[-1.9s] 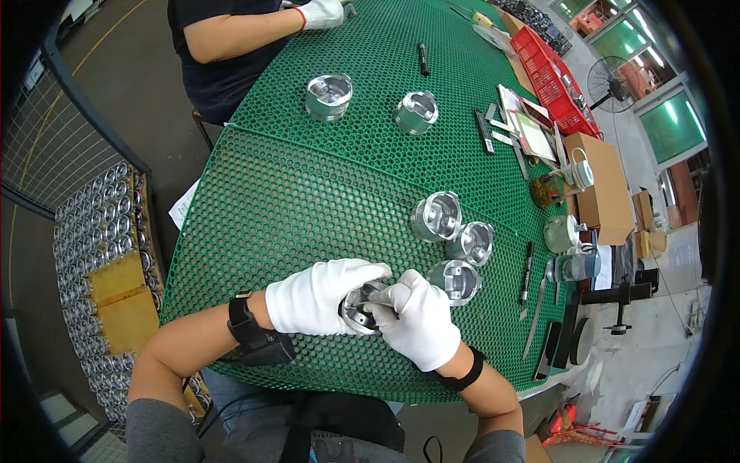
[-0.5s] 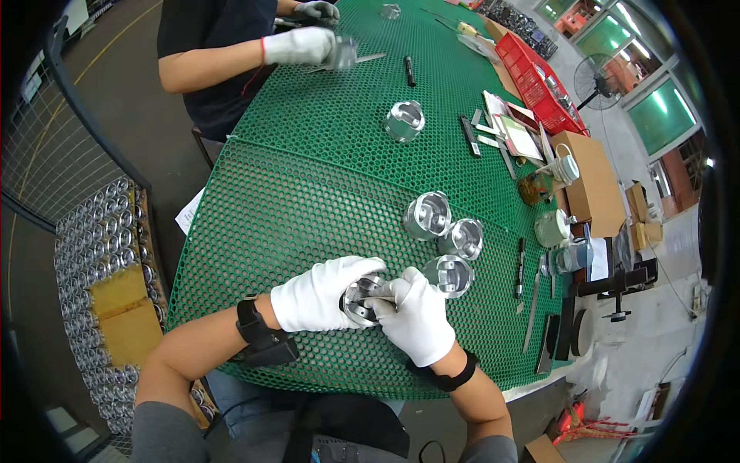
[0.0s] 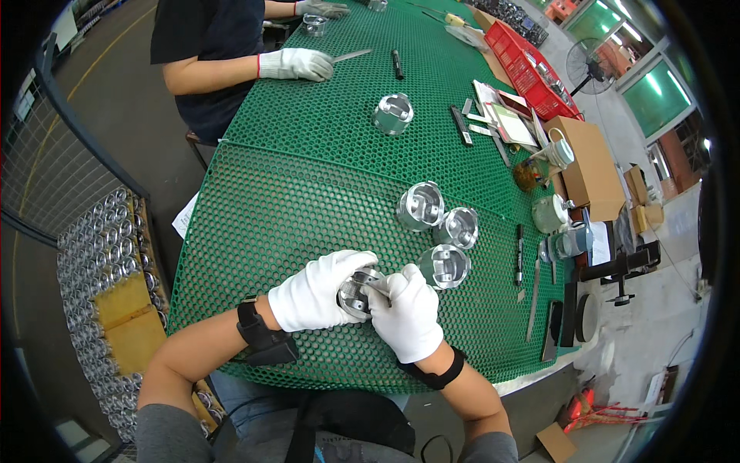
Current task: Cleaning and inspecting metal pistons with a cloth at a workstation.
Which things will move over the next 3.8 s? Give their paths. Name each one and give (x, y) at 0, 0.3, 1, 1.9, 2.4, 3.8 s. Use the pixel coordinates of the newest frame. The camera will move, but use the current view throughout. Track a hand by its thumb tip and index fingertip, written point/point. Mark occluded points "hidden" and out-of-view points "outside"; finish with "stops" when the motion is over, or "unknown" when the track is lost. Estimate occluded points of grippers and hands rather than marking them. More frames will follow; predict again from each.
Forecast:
shiny metal piston: (361, 294) (362, 297) (323, 148) (337, 110) stops
shiny metal piston: (421, 206) (421, 206) (421, 206) (344, 230) (342, 264) (349, 272)
flat abrasive strip tool: (377, 287) (377, 291) (372, 296) (363, 313) (379, 274) (363, 271)
left hand: (365, 314)/(373, 256) (368, 318)/(374, 258) (339, 178)/(327, 138) (350, 263)/(341, 184) (343, 288)/(352, 221) (357, 293)/(360, 239)
right hand: (368, 289)/(380, 287) (367, 302)/(376, 291) (357, 303)/(359, 287) (357, 318)/(342, 306) (371, 280)/(369, 271) (360, 280)/(359, 271)

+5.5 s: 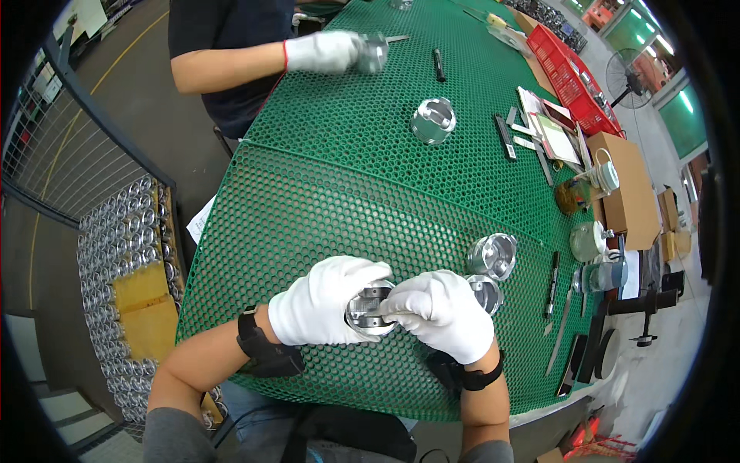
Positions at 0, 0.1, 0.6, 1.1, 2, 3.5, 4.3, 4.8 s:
shiny metal piston: (372, 308) (377, 310) (359, 305) (360, 311) (355, 321) (365, 323) (378, 188) (340, 10)
flat abrasive strip tool: (387, 313) (389, 311) (389, 309) (394, 306) (397, 309) (400, 312) (431, 330) (458, 349)
left hand: (381, 332)/(391, 271) (382, 335)/(392, 275) (376, 337)/(386, 270) (381, 335)/(388, 271) (379, 338)/(395, 283) (380, 339)/(395, 284) (354, 223)/(354, 177) (436, 212)/(466, 160)
right hand: (395, 314)/(395, 306) (394, 315)/(395, 305) (383, 321)/(401, 308) (387, 314)/(402, 306) (383, 313)/(399, 306) (389, 316)/(401, 310) (421, 337)/(424, 328) (452, 366)/(446, 352)

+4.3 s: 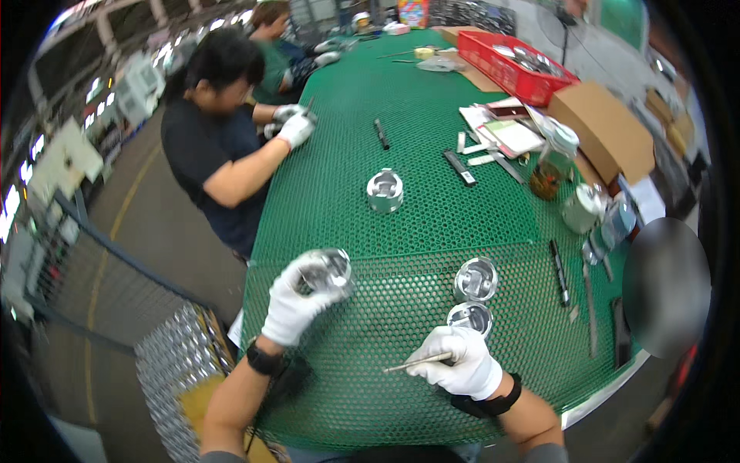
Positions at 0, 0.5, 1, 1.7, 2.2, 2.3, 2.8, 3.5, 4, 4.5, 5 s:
shiny metal piston: (327, 273) (258, 153) stops
shiny metal piston: (475, 280) (475, 280) (437, 283) (369, 349) (376, 350) stops
flat abrasive strip tool: (417, 362) (438, 371) (520, 274) (418, 327) (390, 351) stops
left hand: (342, 300)/(328, 266) (407, 264)/(411, 211) (431, 294)/(454, 271) (377, 376)/(370, 316) (390, 371)/(373, 335) (391, 370)/(375, 336) (386, 369)/(368, 339) (392, 368)/(369, 344) (389, 369)/(367, 334) stops
right hand: (411, 371)/(410, 363) (434, 387)/(427, 376) (530, 270)/(523, 270) (412, 325)/(415, 322) (386, 357)/(378, 350) (385, 357)/(374, 349) (383, 358)/(374, 356) (391, 361)/(376, 356) (387, 363)/(377, 359) (388, 359)/(380, 354) (389, 358)/(382, 352)

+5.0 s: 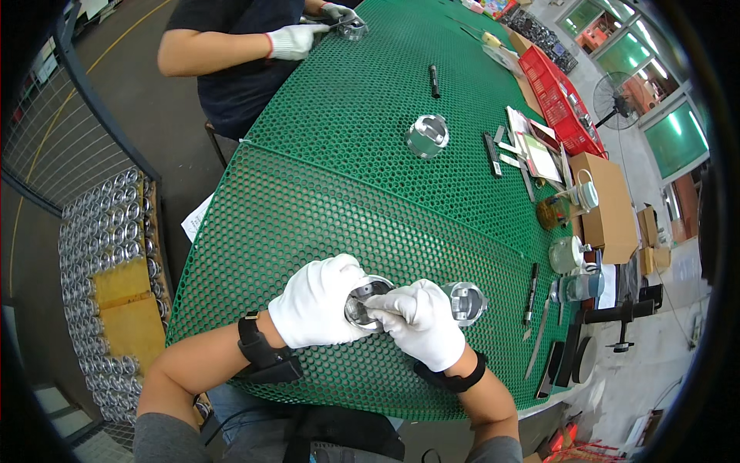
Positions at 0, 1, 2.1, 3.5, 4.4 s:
shiny metal piston: (369, 302) (368, 314) (371, 313) (378, 200) (414, 123)
shiny metal piston: (464, 303) (464, 303) (464, 303) (464, 303) (444, 301)
flat abrasive strip tool: (378, 304) (382, 302) (385, 306) (521, 267) (486, 276)
left hand: (370, 327)/(370, 282) (356, 331)/(375, 286) (358, 328)/(377, 283) (384, 226)/(383, 174) (407, 316)/(430, 267)
right hand: (377, 312)/(376, 305) (373, 314)/(391, 309) (377, 315)/(388, 308) (531, 276)/(522, 261) (497, 280)/(489, 266)

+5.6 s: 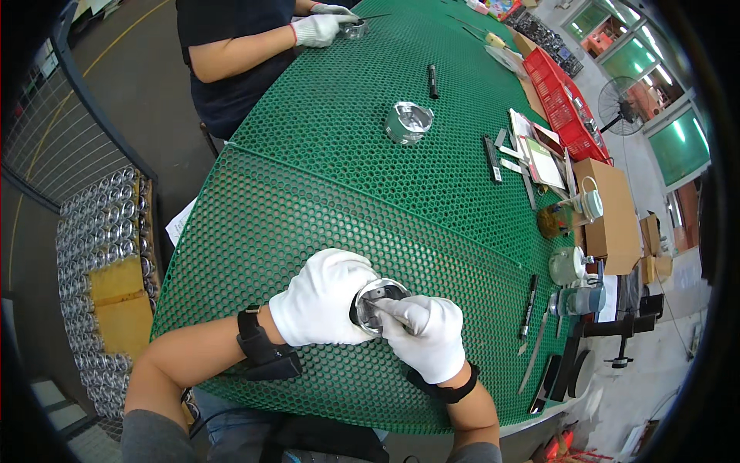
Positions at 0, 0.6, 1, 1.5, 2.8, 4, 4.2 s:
shiny metal piston: (379, 306) (380, 310) (379, 309) (378, 309) (380, 316) (386, 308) (400, 175)
flat abrasive strip tool: (393, 309) (387, 316) (389, 315) (384, 314) (394, 308) (480, 288) (478, 282)
left hand: (374, 330)/(379, 285) (372, 328)/(381, 290) (372, 330)/(381, 289) (372, 330)/(374, 289) (368, 333)/(390, 289) (352, 325)/(362, 301) (378, 191)/(365, 175)
right hand: (384, 313)/(384, 309) (383, 324)/(383, 315) (383, 320)/(384, 311) (382, 321)/(382, 314) (380, 318)/(403, 306) (490, 294)/(484, 289) (490, 290)/(484, 273)

